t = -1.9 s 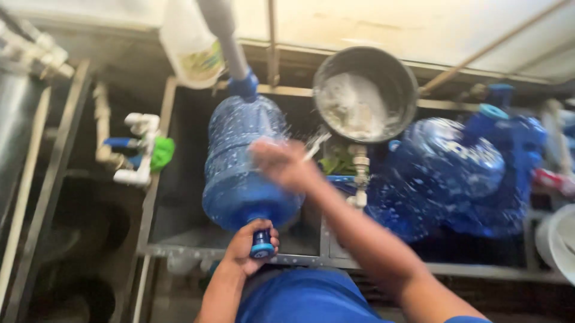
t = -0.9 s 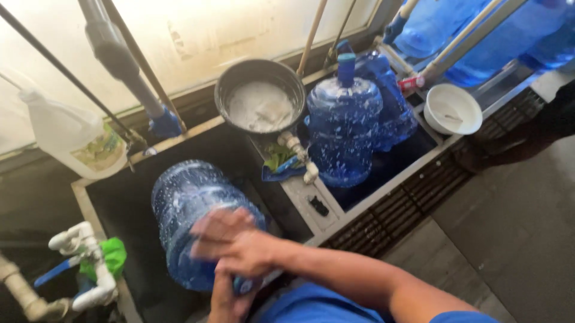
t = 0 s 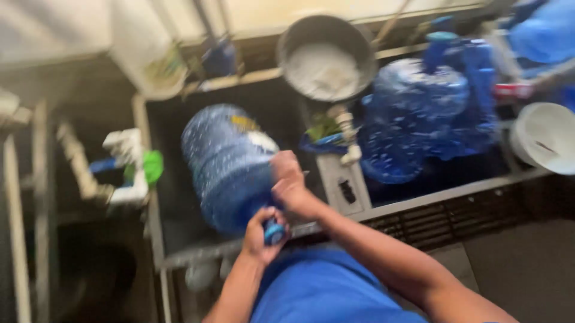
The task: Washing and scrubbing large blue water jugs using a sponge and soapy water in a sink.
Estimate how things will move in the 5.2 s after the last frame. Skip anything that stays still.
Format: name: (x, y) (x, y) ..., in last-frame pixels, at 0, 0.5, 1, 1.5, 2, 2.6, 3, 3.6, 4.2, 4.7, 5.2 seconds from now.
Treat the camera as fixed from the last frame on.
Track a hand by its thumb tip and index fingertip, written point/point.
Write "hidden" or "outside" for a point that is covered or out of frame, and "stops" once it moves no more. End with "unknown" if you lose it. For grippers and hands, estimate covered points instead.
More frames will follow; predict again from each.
blue water jug with yellow lettering and white label: (232, 169) (232, 157) (246, 163) (243, 159) (231, 154) (221, 157) (222, 160) (228, 169) (249, 208) (247, 220) (222, 219)
thin beige scrubbing sponge: (286, 166) hidden hidden hidden hidden (248, 184) (244, 185) (238, 187) (213, 214) (251, 142) (258, 167)
left hand: (267, 209)/(275, 212) (274, 219)/(278, 222) (286, 250)/(287, 251) (280, 259)/(282, 256) (261, 249)/(276, 239) (269, 221)/(276, 225) (261, 220)/(272, 213) (262, 220)/(254, 207) (225, 283)/(221, 278) (217, 291)/(198, 287) (179, 290)/(176, 278)
right hand: (274, 186)/(268, 163) (275, 166)/(264, 145) (255, 160)/(235, 135) (260, 88)/(253, 68) (287, 148)/(271, 144) (249, 229)/(232, 196) (303, 170)/(271, 176) (239, 244)/(215, 218) (215, 216)/(206, 207) (251, 147)/(249, 128) (289, 150)/(271, 156)

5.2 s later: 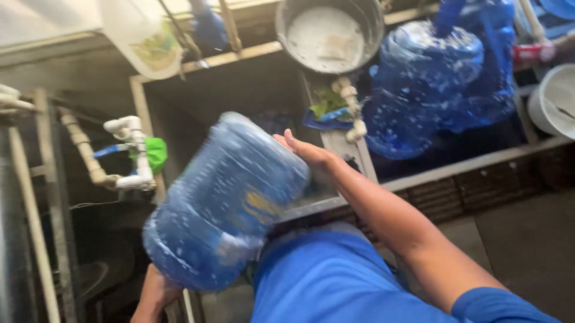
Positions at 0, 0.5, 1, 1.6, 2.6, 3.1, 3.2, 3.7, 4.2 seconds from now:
blue water jug with yellow lettering and white label: (226, 202) (230, 216) (221, 217) (229, 231) (219, 223) (209, 206) (210, 206) (211, 203) (213, 215)
thin beige scrubbing sponge: (255, 147) (263, 179) (245, 201) (189, 204) (188, 172) (270, 180) (261, 176) (234, 164) (180, 148)
left hand: (188, 270)/(184, 259) (178, 269)/(178, 258) (162, 262)/(166, 250) (169, 250)/(174, 239) (201, 260)/(194, 248) (200, 260)/(188, 251) (201, 263)/(189, 256) (201, 268)/(183, 256) (203, 272)/(194, 267)
right hand: (288, 130)/(271, 137) (271, 179)/(252, 155) (259, 209)/(236, 174) (209, 215)/(184, 175) (206, 175)/(183, 146) (269, 165)/(258, 158) (262, 161)/(255, 144) (241, 184)/(228, 136) (191, 170)/(177, 139)

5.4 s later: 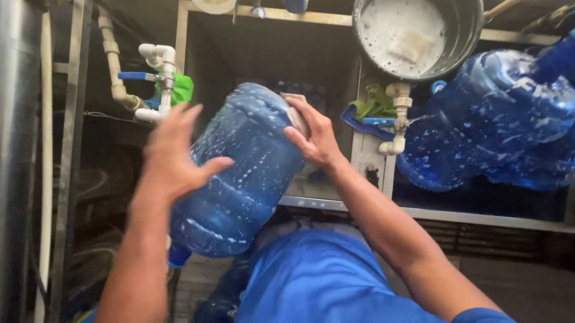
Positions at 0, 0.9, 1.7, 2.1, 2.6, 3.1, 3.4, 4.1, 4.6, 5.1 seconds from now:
blue water jug with yellow lettering and white label: (238, 170) (237, 191) (234, 197) (237, 204) (245, 209) (240, 210) (234, 222) (247, 192) (253, 191) (251, 176)
thin beige scrubbing sponge: (296, 115) (229, 119) (219, 131) (271, 136) (260, 132) (255, 125) (199, 121) (255, 137) (284, 133) (364, 155)
left hand: (226, 163)/(192, 112) (242, 143)/(229, 99) (229, 150)/(210, 103) (224, 160)/(206, 110) (232, 189)/(221, 131) (238, 198)/(233, 140) (241, 202)/(235, 143) (234, 167)/(214, 82) (167, 266)/(159, 248) (113, 216)/(127, 190)
right hand: (285, 132)/(289, 103) (239, 124)/(234, 96) (230, 135)/(230, 103) (277, 136)/(265, 121) (263, 112)/(247, 126) (252, 110)/(238, 127) (208, 97)/(190, 113) (243, 179)/(239, 126) (276, 160)/(268, 128) (352, 164)/(350, 139)

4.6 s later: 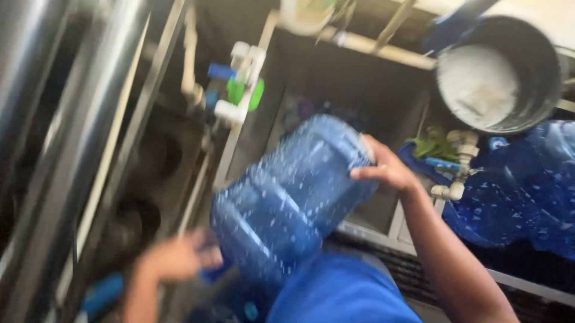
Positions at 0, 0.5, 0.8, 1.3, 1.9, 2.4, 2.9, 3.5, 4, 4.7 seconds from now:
blue water jug with yellow lettering and white label: (292, 197) (298, 183) (389, 200) (528, 257) (541, 247) (519, 233) outside outside stops
thin beige scrubbing sponge: (367, 151) (452, 191) outside outside outside outside outside outside (439, 169) (249, 269)
small white cap seal: hidden hidden (319, 182) outside outside hidden hidden hidden hidden hidden
left hand: (221, 251)/(211, 232) (194, 192)/(207, 170) (342, 218)/(347, 167) outside outside outside (497, 264)/(491, 243) (429, 261)/(424, 242) (307, 236)/(302, 227) (254, 314)/(253, 311)
right hand: (354, 175)/(348, 142) (443, 197)/(435, 172) outside outside outside outside outside outside (437, 163)/(429, 156) (242, 269)/(241, 273)

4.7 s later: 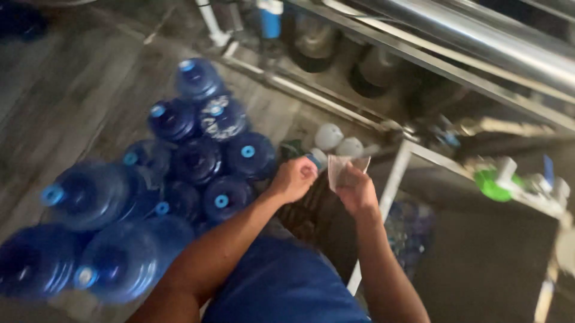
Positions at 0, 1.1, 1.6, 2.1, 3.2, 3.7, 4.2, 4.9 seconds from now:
plain blue water jug: (250, 157) (250, 157) (263, 148) (314, 130) (448, 251) (453, 257) (453, 266) (455, 259)
thin beige scrubbing sponge: (347, 170) (262, 148) (291, 157) (386, 205) outside outside (568, 311) outside
left hand: (314, 173)/(313, 171) (253, 152)/(246, 137) (269, 141)/(270, 134) (291, 51)/(293, 31) (438, 268)/(426, 261) (442, 270)/(433, 266) (437, 258)/(431, 252) (444, 235)/(438, 221)
right hand: (351, 165)/(341, 162) (259, 143)/(260, 149) (294, 151)/(290, 155) (389, 201)/(383, 197) outside outside (543, 300)/(553, 290) (556, 319)/(574, 316)

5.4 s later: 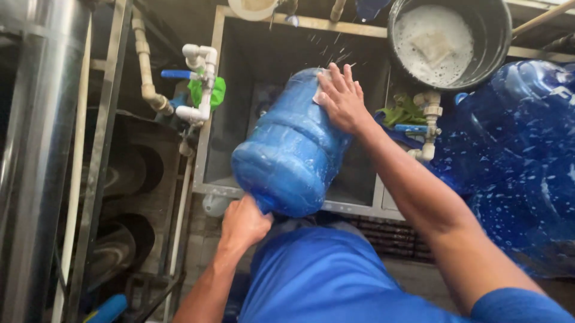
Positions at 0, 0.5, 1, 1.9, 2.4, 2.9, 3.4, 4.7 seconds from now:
plain blue water jug: (295, 144) (297, 163) (305, 159) (312, 163) (313, 165) (309, 152) (311, 154) (321, 166)
thin beige scrubbing sponge: (323, 92) (319, 107) (307, 111) (332, 104) (332, 94) (417, 53) (428, 32) (305, 130)
left hand: (268, 213)/(257, 206) (263, 217)/(252, 207) (268, 221)/(258, 213) (275, 230)/(264, 224) (280, 226)/(263, 214) (285, 223)/(265, 214) (287, 220)/(267, 212) (279, 216)/(274, 209)
right hand: (319, 102)/(315, 80) (313, 115)/(308, 101) (302, 124)/(295, 116) (329, 109)/(323, 97) (329, 95)/(325, 96) (432, 31)/(421, 35) (426, 35)/(418, 25) (305, 146)/(292, 138)

